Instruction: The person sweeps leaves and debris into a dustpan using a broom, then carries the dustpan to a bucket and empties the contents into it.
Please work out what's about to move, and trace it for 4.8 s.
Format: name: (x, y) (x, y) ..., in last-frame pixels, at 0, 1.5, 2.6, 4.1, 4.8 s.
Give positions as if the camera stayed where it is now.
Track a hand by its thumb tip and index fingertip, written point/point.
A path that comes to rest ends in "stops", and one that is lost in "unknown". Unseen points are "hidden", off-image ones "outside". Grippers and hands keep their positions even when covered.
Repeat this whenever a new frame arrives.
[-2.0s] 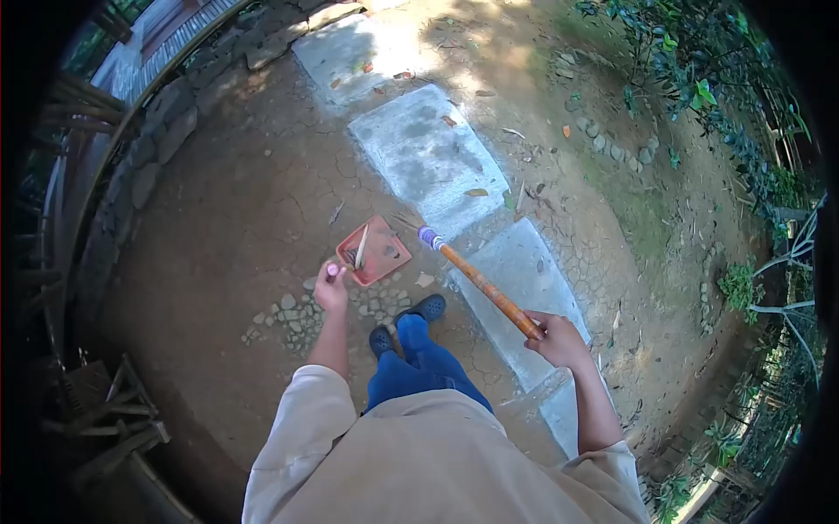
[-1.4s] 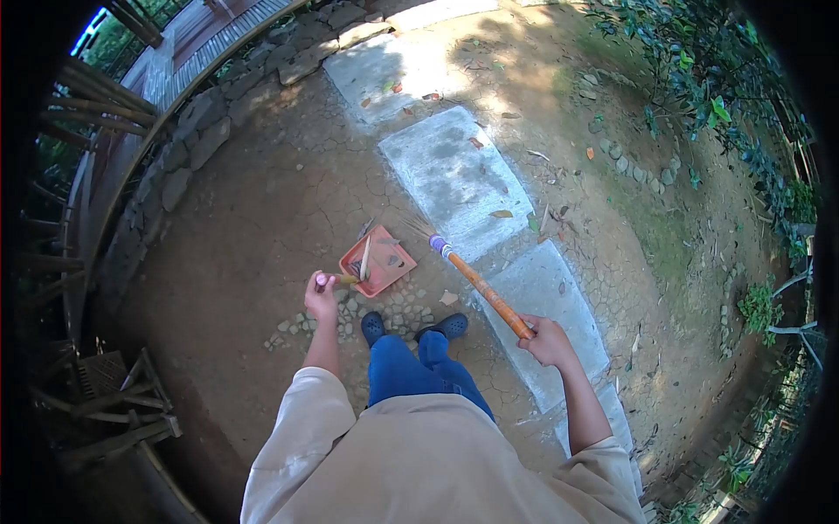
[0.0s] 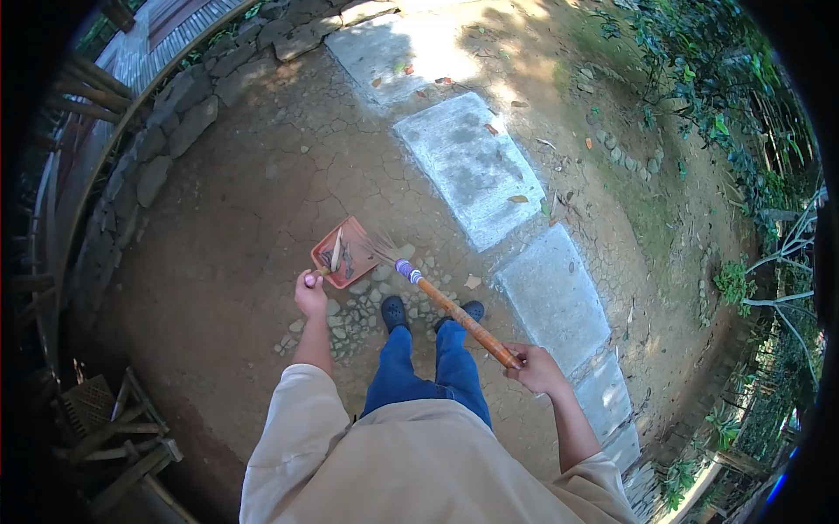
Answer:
stick broom with orange handle: (443, 303) (616, 254) (620, 257) (613, 261) (613, 246)
orange long-handled dustpan: (345, 254) (537, 199) (527, 215) (513, 217) (511, 218)
left hand: (320, 279)/(308, 272) (514, 198)/(506, 187) (506, 213)/(494, 203) (496, 219)/(485, 207) (497, 222)/(485, 208)
right hand: (508, 374)/(505, 346) (624, 314)/(625, 303) (635, 319)/(633, 306) (641, 325)/(637, 306) (654, 294)/(646, 277)

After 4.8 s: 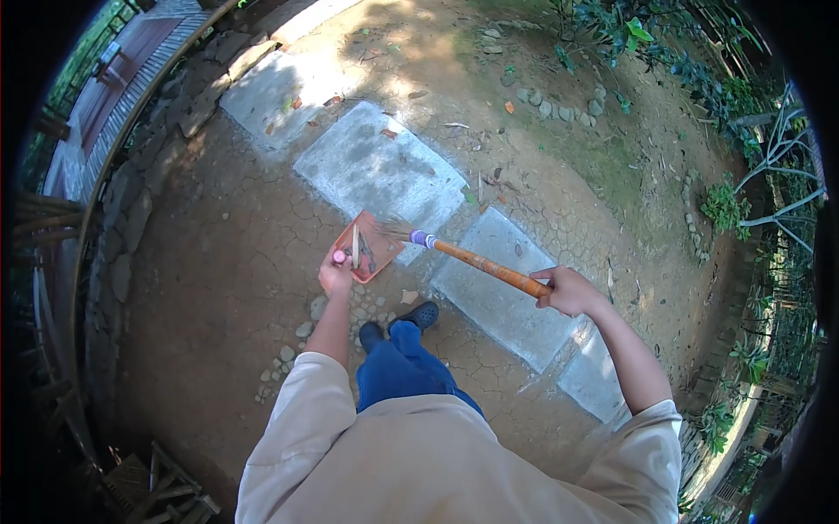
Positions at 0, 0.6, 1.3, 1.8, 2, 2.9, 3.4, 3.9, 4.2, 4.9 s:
stick broom with orange handle: (465, 257) (485, 258) (515, 286) (553, 282) (556, 302) (573, 312) (540, 341) (520, 371) (536, 341) (529, 370)
orange long-handled dustpan: (367, 248) (373, 251) (390, 250) (427, 273) (447, 284) (442, 319) (411, 341) (405, 343) (412, 344) (418, 335)
left hand: (350, 259)/(335, 248) (362, 262)/(350, 253) (376, 267)/(367, 256) (407, 294)/(397, 283) (426, 300)/(417, 290) (407, 344)/(395, 337) (400, 357)/(389, 350) stops
right hand: (541, 307)/(534, 281) (534, 314)/(527, 293) (570, 354)/(568, 325) (582, 339)/(584, 318) (591, 348)/(586, 328) (609, 358)/(608, 335) (583, 382)/(579, 359) (582, 409)/(577, 385) (583, 389)/(583, 364) (589, 410)/(584, 386)

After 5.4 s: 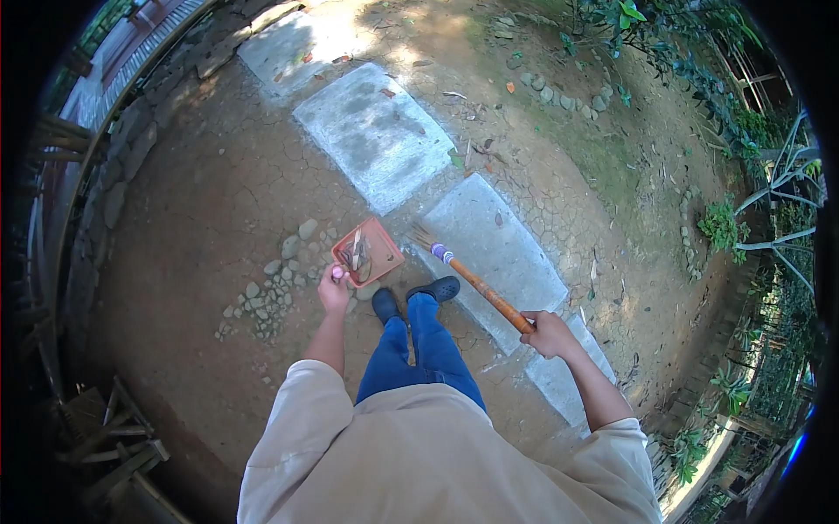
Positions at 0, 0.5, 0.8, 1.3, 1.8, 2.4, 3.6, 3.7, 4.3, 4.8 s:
stick broom with orange handle: (473, 280) (493, 280) (516, 276) (574, 280) (599, 275) (589, 284) (594, 279) (597, 275) (579, 284) (600, 258)
orange long-handled dustpan: (367, 253) (369, 254) (378, 249) (434, 230) (496, 219) (499, 219) (486, 224) (489, 224) (487, 221) (487, 213)
left hand: (347, 275)/(337, 265) (351, 272)/(341, 262) (352, 261)/(342, 250) (413, 239)/(406, 226) (474, 226)/(466, 214) (478, 228)/(472, 217) (471, 233)/(464, 221) (474, 231)/(467, 219) (468, 231)/(462, 217) (470, 224)/(462, 212)
right hand: (525, 340)/(523, 316) (549, 350)/(549, 323) (559, 352)/(563, 327) (599, 354)/(603, 335) (616, 336)/(617, 321) (626, 356)/(622, 338) (622, 345)/(621, 328) (620, 339)/(621, 322) (621, 348)/(617, 331) (624, 321)/(623, 305)

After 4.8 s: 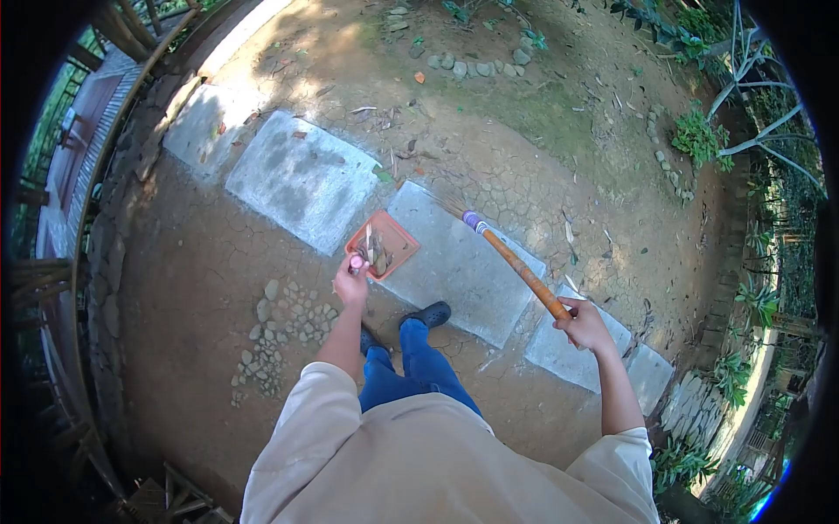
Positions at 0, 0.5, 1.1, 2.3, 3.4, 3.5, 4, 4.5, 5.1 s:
stick broom with orange handle: (511, 258) (497, 252) (515, 251) (463, 185) (470, 141) (475, 131) (426, 118) (440, 107) (413, 130)
orange long-handled dustpan: (381, 246) (384, 243) (389, 236) (353, 204) (356, 173) (362, 169) (371, 160) (362, 152) (339, 155)
left hand: (367, 264)/(356, 254) (366, 270)/(354, 260) (356, 253)/(346, 243) (321, 228)/(310, 221) (322, 206)/(310, 200) (326, 200)/(312, 195) (330, 196)/(315, 191) (324, 189)/(308, 185) (302, 191)/(288, 188)
right hand: (558, 327)/(559, 302) (548, 316)/(547, 292) (579, 325)/(574, 298) (542, 221)/(532, 206) (526, 170)/(519, 161) (531, 166)/(524, 156) (499, 146)/(485, 137) (494, 136)/(487, 128) (483, 159)/(475, 150)

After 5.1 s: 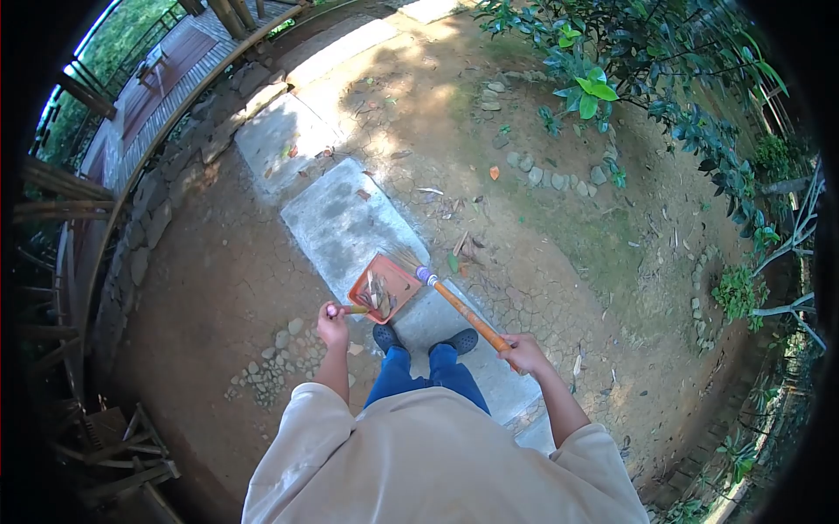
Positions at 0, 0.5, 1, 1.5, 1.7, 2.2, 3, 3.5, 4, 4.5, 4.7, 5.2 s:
stick broom with orange handle: (454, 301) (435, 293) (358, 270) (411, 256) (414, 243) (369, 208) (334, 174) (360, 181) (354, 167) (374, 183) (384, 183) (369, 147)
orange long-handled dustpan: (384, 288) (352, 290) (321, 288) (317, 278) (324, 271) (329, 232) (288, 202) (285, 188) (310, 185) (318, 183) (316, 183) (322, 172)
left hand: (343, 312)/(331, 303) (319, 309)/(310, 299) (297, 306)/(288, 297) (288, 295)/(279, 287) (293, 284)/(284, 276) (286, 252)/(276, 245) (262, 211)/(256, 204) (258, 200)/(253, 193) (278, 194)/(272, 186) (282, 190)/(277, 183) (288, 187)/(283, 179) (292, 177)/(288, 170)
right hand: (499, 357)/(500, 338) (471, 358)/(477, 335) (397, 324)/(401, 298) (442, 316)/(447, 291) (449, 304)/(454, 280) (409, 255)/(409, 235) (348, 220)/(362, 204) (372, 225)/(383, 216) (363, 212)/(376, 197) (388, 226)/(394, 216) (391, 233)/(401, 220) (376, 192)/(385, 181)

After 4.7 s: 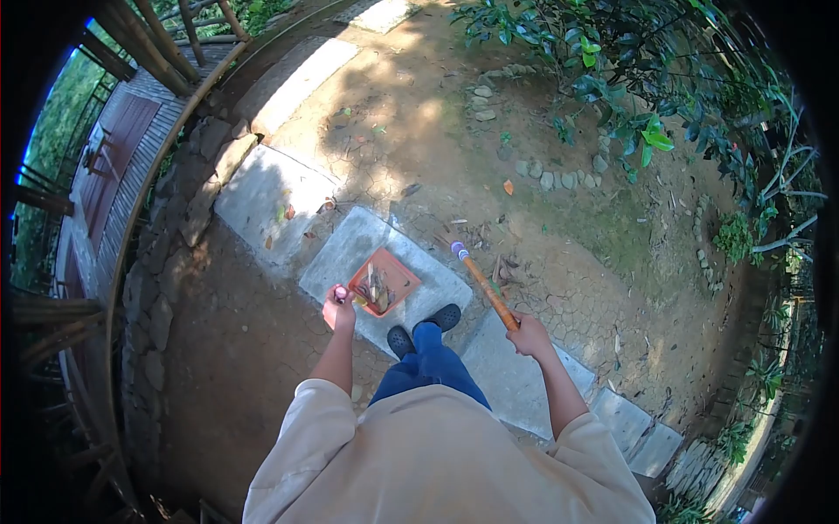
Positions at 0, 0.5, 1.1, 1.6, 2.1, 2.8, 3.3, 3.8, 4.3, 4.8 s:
stick broom with orange handle: (480, 278) (452, 240) (496, 243) (518, 231) (469, 200) (411, 194) (411, 182) (455, 197) (427, 200) (452, 215)
orange long-handled dustpan: (383, 282) (386, 268) (407, 238) (415, 205) (380, 155) (374, 139) (374, 140) (400, 155) (405, 163) (406, 159)
left hand: (351, 295)/(339, 286) (352, 283)/(342, 274) (359, 248)/(350, 239) (368, 202)/(362, 190) (343, 147)/(343, 137) (360, 144)/(359, 135) (359, 136)/(358, 129) (378, 152)/(378, 143) (382, 157)/(381, 149) (381, 160)/(382, 150)
right hand: (512, 334)/(509, 314) (485, 297)/(481, 276) (525, 294)/(521, 279) (528, 294)/(536, 277) (466, 250)/(481, 246) (392, 241)/(412, 242) (397, 235)/(418, 231) (433, 239)/(454, 239) (415, 255)/(433, 253) (427, 268)/(450, 267)

